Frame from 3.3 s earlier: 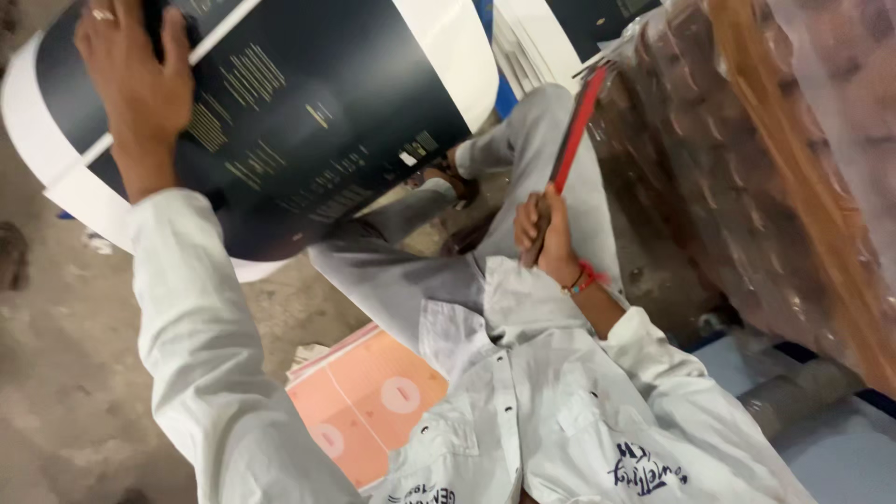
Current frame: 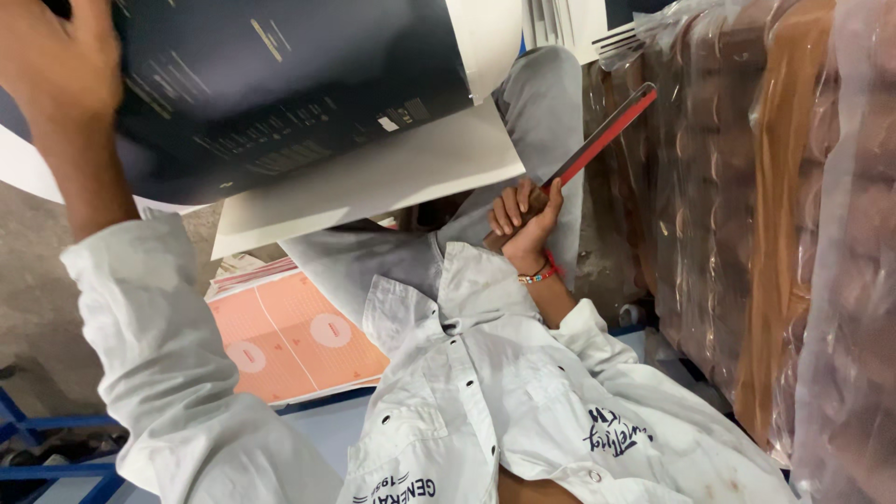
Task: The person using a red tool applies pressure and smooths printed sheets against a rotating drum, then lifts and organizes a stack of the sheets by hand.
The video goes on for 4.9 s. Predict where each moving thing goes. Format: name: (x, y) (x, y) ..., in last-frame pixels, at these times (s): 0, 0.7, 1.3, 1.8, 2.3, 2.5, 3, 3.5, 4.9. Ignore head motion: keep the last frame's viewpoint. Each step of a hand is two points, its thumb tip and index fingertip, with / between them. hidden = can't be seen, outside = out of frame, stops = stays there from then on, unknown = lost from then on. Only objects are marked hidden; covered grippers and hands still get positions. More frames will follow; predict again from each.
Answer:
red blade tool with wooden handle: (571, 167) (527, 147) (360, 158) (449, 127) (485, 20) (453, 44) (368, 100) outside (342, 130)
stack of dark printed sheets: (266, 84) (231, 63) (245, 61) (225, 19) outside outside outside outside outside
left hand: (91, 9)/outside (252, 86)/(149, 29) (296, 121)/(187, 27) unknown
right hand: (561, 178)/(527, 209) (534, 166)/(497, 158) (366, 167)/(361, 190) (453, 140)/(438, 166) (485, 33)/(459, 60) (454, 48)/(427, 75) (377, 125)/(385, 153) outside/(437, 24) (336, 144)/(341, 171)

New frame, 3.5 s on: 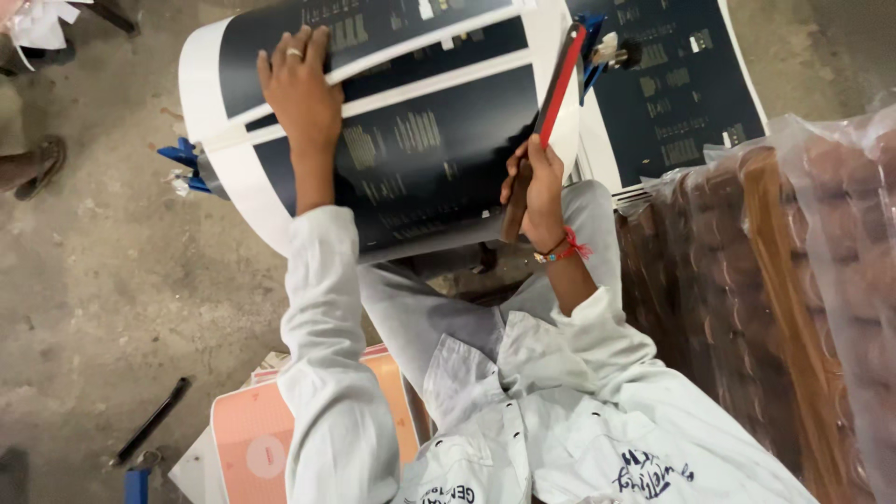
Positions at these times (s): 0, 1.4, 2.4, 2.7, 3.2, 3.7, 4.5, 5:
red blade tool with wooden handle: (545, 130) (446, 215) (439, 210) (451, 196) (533, 130) (451, 200) (439, 210) (476, 163)
stack of dark printed sheets: (378, 63) (387, 102) (394, 90) (382, 61) (391, 46) (382, 67) (391, 93) (384, 31)
left hand: (326, 77)/(321, 24) (399, 172)/(358, 122) (375, 162)/(357, 109) (322, 107)/(325, 50) (345, 81)/(343, 25) (320, 106)/(337, 56) (365, 156)/(359, 113) (327, 58)/(324, 5)
right hand: (536, 138)/(519, 156) (440, 223)/(438, 245) (436, 209)/(435, 232) (450, 211)/(452, 232) (519, 133)/(506, 151) (448, 208)/(453, 234) (434, 213)/(435, 233) (469, 166)/(465, 189)

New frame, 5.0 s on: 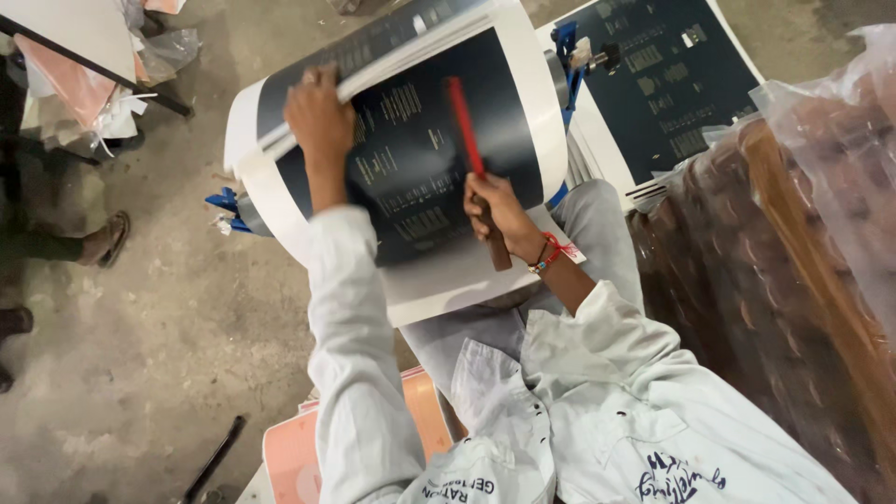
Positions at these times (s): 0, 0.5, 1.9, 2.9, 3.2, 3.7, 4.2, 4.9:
red blade tool with wooden handle: (479, 171) (531, 136) (440, 199) (465, 185) (510, 204) (473, 226) (536, 172) (470, 197)
stack of dark printed sheets: (385, 70) (388, 76) (394, 109) (395, 96) (401, 133) (399, 147) (377, 72) (385, 114)
left hand: (340, 99)/(334, 56) (365, 133)/(349, 87) (383, 168)/(372, 122) (378, 141)/(367, 98) (390, 198)/(382, 163) (442, 222)/(388, 175) (351, 86)/(341, 43) (357, 153)/(356, 111)
right hand: (472, 174)/(472, 196) (523, 138)/(514, 157) (435, 193)/(437, 215) (463, 189)/(457, 210) (515, 186)/(502, 204) (468, 225)/(467, 246) (529, 173)/(522, 193) (469, 195)/(472, 219)

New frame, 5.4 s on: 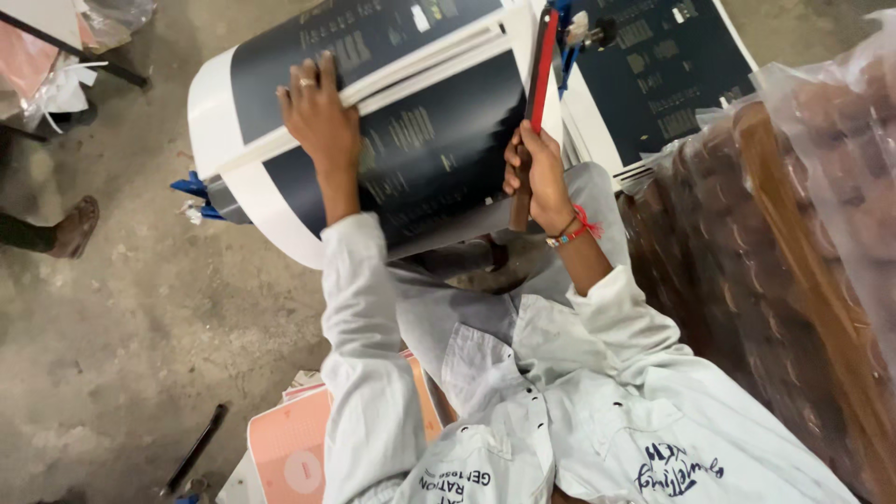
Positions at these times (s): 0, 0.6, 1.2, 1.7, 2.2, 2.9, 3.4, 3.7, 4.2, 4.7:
red blade tool with wooden handle: (533, 120) (459, 191) (528, 125) (453, 182) (538, 126) (481, 160) (471, 199) (497, 217) (553, 337) (565, 326)
stack of dark printed sheets: (364, 56) (372, 85) (372, 68) (371, 68) (362, 38) (367, 62) (381, 101) (376, 93) (392, 114) (430, 189)
left hand: (343, 97)/(324, 46) (348, 139)/(335, 93) (364, 130)/(343, 81) (342, 130)/(332, 75) (345, 96)/(326, 46) (354, 104)/(331, 57) (387, 175)/(364, 131) (352, 144)/(350, 105) (376, 159)/(378, 121) (438, 296)/(440, 261)
right hand: (525, 123)/(518, 143) (453, 190)/(457, 213) (513, 120)/(504, 138) (444, 190)/(452, 211) (519, 128)/(511, 148) (466, 155)/(464, 177) (450, 188)/(452, 210) (485, 223)/(492, 241) (571, 338)/(568, 325) (596, 121)/(569, 143)

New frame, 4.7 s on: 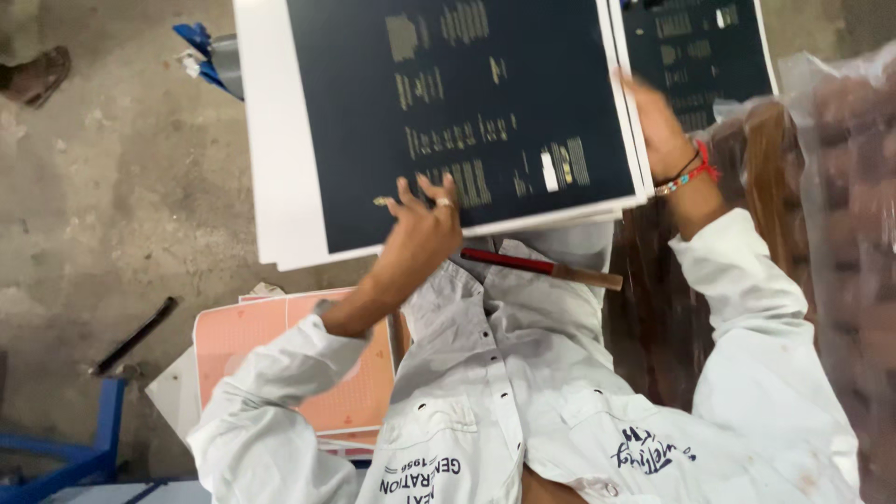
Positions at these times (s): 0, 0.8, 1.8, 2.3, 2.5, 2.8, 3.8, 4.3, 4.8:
stack of dark printed sheets: (448, 98) (487, 122) (389, 106) (393, 82) (385, 92) (362, 148) (388, 144) (420, 110) (492, 31)
left hand: (429, 208)/(440, 173) (350, 207)/(365, 215) (394, 240)/(403, 226) (417, 226)/(416, 212) (406, 239)/(408, 227) (323, 305)/(325, 291) (270, 371)/(272, 353) (207, 384)/(193, 373) (337, 249)/(340, 236)
right hand: (627, 74)/(593, 93) (627, 232)/(621, 222) (490, 196)/(482, 198) (551, 50)/(538, 49) (523, 51)/(516, 44) (460, 188)/(457, 184) (633, 14)/(638, 9) outside (790, 62)/outside

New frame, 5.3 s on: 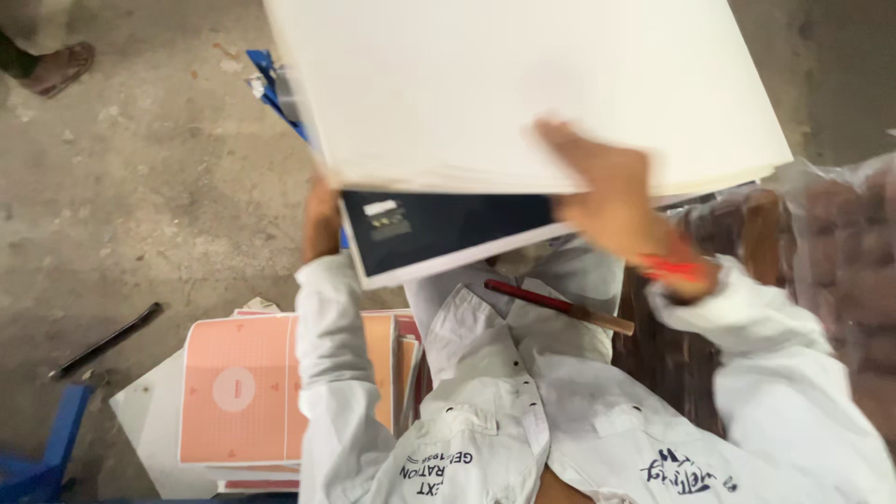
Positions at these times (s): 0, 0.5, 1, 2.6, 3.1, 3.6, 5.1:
red blade tool with wooden handle: (560, 307) (566, 315) (571, 322) (765, 319) hidden hidden (528, 332)
stack of dark printed sheets: (525, 105) (493, 148) (398, 200) (481, 134) (471, 159) (448, 188) (479, 207)
left hand: (359, 171)/(360, 158) (537, 255)/(541, 228) (524, 262)/(537, 230) (528, 210)/(536, 217) (496, 255)/(504, 258) (487, 263)/(496, 249) (492, 223)/(525, 194)
right hand: (565, 199)/(541, 128) (475, 252)/(468, 226) (591, 334)/(599, 325) (781, 349)/(806, 344) unknown

